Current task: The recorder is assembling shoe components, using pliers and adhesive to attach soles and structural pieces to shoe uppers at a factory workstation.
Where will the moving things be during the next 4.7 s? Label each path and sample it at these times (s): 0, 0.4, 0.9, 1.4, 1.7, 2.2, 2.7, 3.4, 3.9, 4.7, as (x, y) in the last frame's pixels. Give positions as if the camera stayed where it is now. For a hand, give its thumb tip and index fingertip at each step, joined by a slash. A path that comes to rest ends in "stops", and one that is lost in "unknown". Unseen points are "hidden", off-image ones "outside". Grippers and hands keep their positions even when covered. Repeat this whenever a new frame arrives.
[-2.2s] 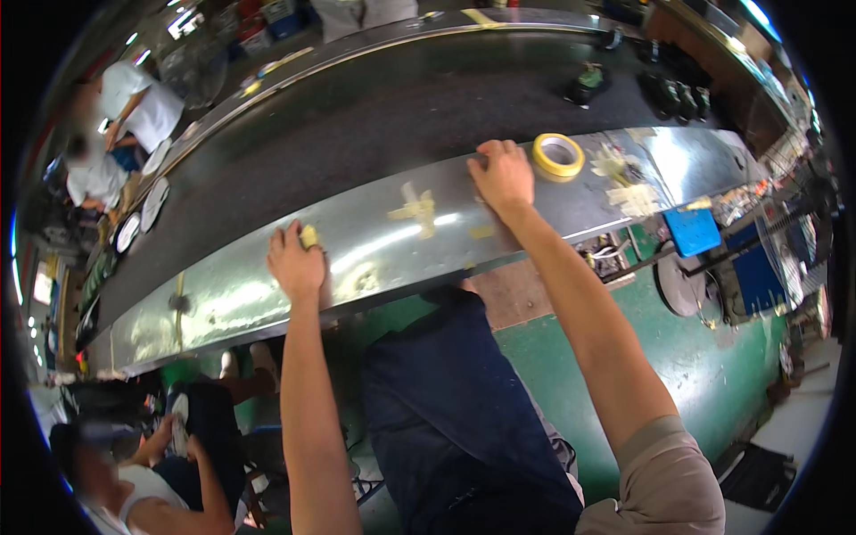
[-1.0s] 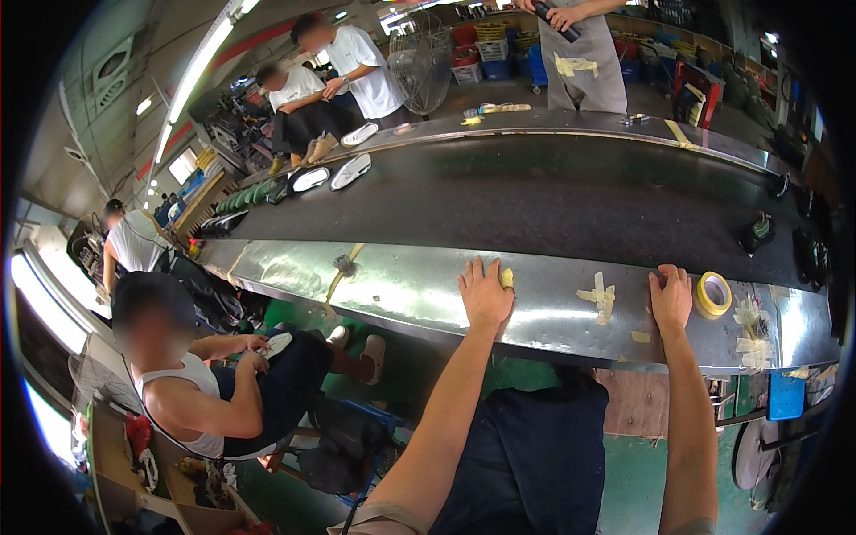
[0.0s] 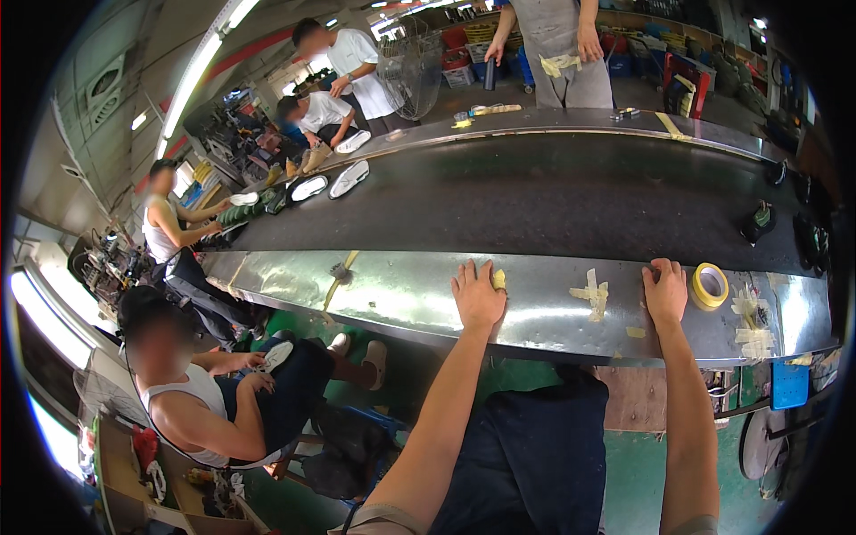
right hand: (649, 270)/(656, 264) (649, 270)/(657, 263) (650, 270)/(657, 263) (650, 270)/(657, 264) (650, 269)/(657, 262) (652, 270)/(659, 263) (649, 269)/(657, 262) (409, 469)/(407, 452) outside (382, 507)/(384, 490)

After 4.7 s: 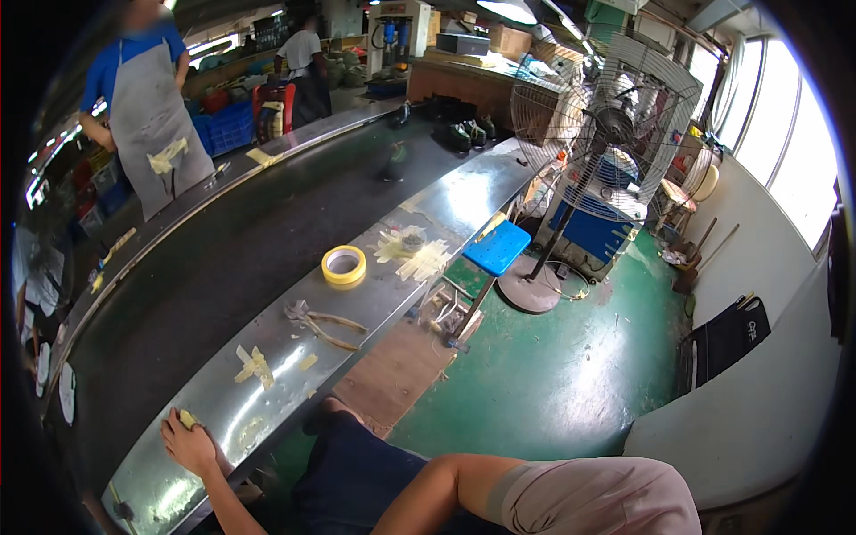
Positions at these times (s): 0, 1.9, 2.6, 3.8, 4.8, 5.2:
left hand: (188, 428)/(169, 410) (191, 426)/(174, 413) (200, 417)/(173, 406) (200, 417)/(173, 406) (194, 420)/(171, 409) (201, 414)/(175, 404)
right hand: outside outside outside outside (259, 534)/(230, 528) (317, 296)/(319, 272)

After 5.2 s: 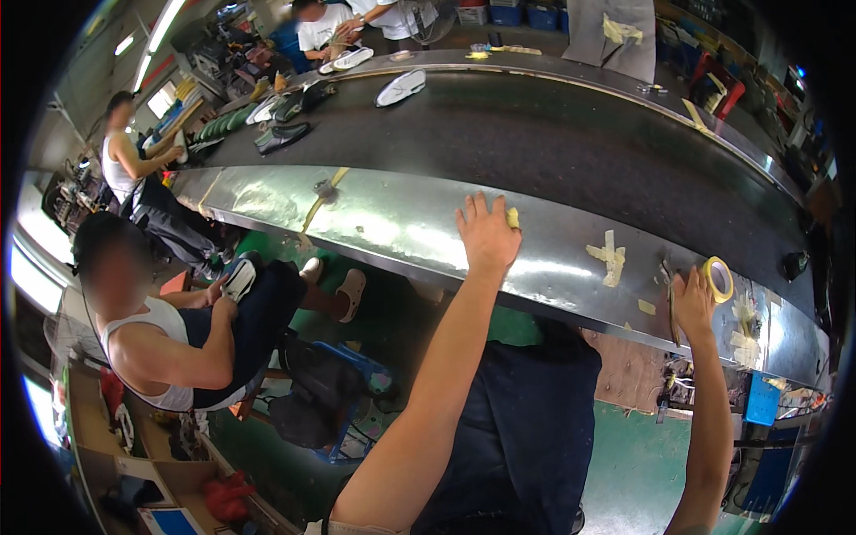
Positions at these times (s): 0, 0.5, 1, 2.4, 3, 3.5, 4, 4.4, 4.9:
metal pliers: (670, 288) (656, 264) (648, 240) stops
left hand: (512, 226)/(499, 196) (508, 226)/(495, 196) (507, 227)/(495, 196) (514, 225)/(499, 194) (508, 229)/(496, 196) (504, 220)/(496, 196) (479, 221)/(481, 193) stops
right hand: (681, 273)/(697, 260) (661, 265)/(666, 251) (653, 245)/(657, 237) (660, 246)/(663, 240) (657, 246)/(660, 240) (654, 244)/(658, 241) stops

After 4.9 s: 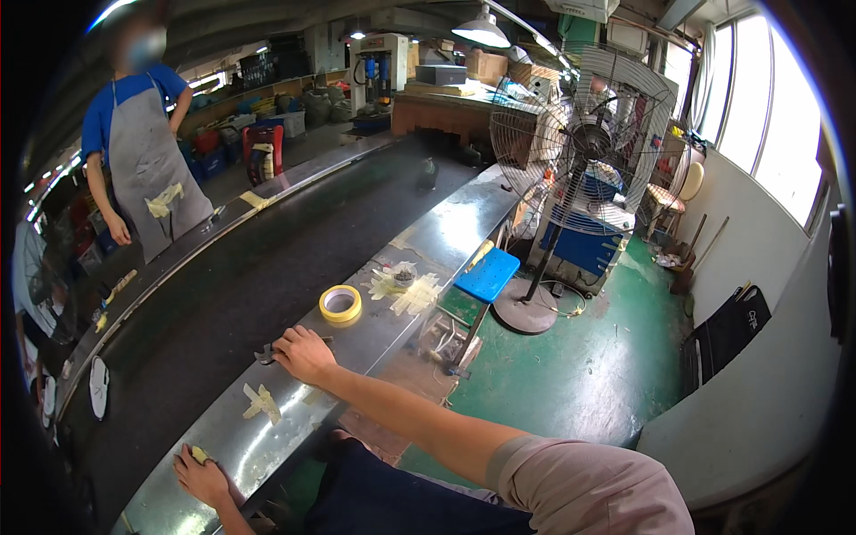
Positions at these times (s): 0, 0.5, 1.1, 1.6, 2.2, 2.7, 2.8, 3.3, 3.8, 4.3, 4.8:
left hand: (201, 464)/(181, 446) (201, 465)/(180, 447) (194, 464)/(177, 445) (190, 464)/(174, 446) (186, 463)/(171, 444) (189, 460)/(174, 443) (188, 458)/(173, 439) (210, 452)/(186, 440) (211, 439)/(186, 436) (216, 438)/(189, 436) (215, 445)/(184, 440)
right hand: (275, 355)/(277, 345) (276, 353)/(278, 345) (274, 356)/(276, 347) (274, 358)/(277, 348) (272, 360)/(275, 349) (273, 359)/(277, 348) (272, 359)/(277, 347) (283, 347)/(284, 340) (294, 329)/(293, 317) (297, 327)/(296, 316) (293, 333)/(293, 323)

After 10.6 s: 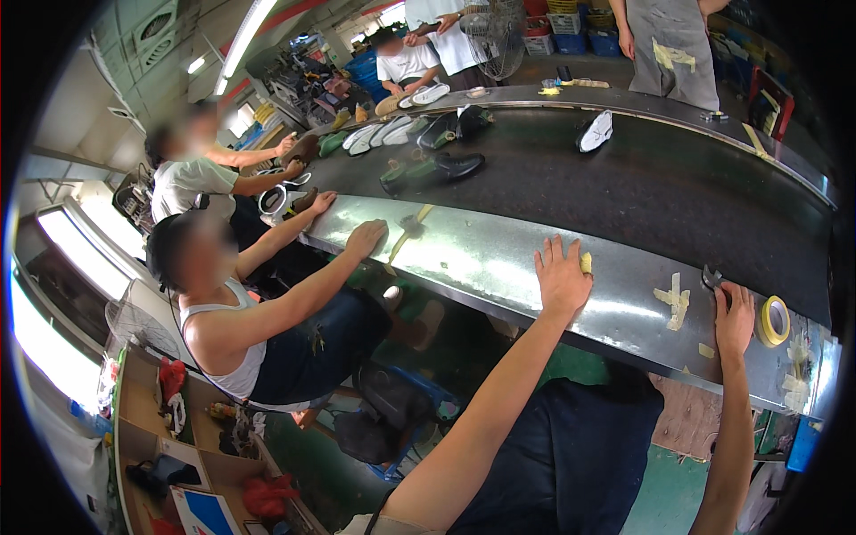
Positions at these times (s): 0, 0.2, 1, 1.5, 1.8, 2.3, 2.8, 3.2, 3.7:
black shoe with white underside: (595, 131) (595, 131) (595, 131) (595, 131) (595, 131) (595, 131) (595, 131) (662, 105) (675, 98)

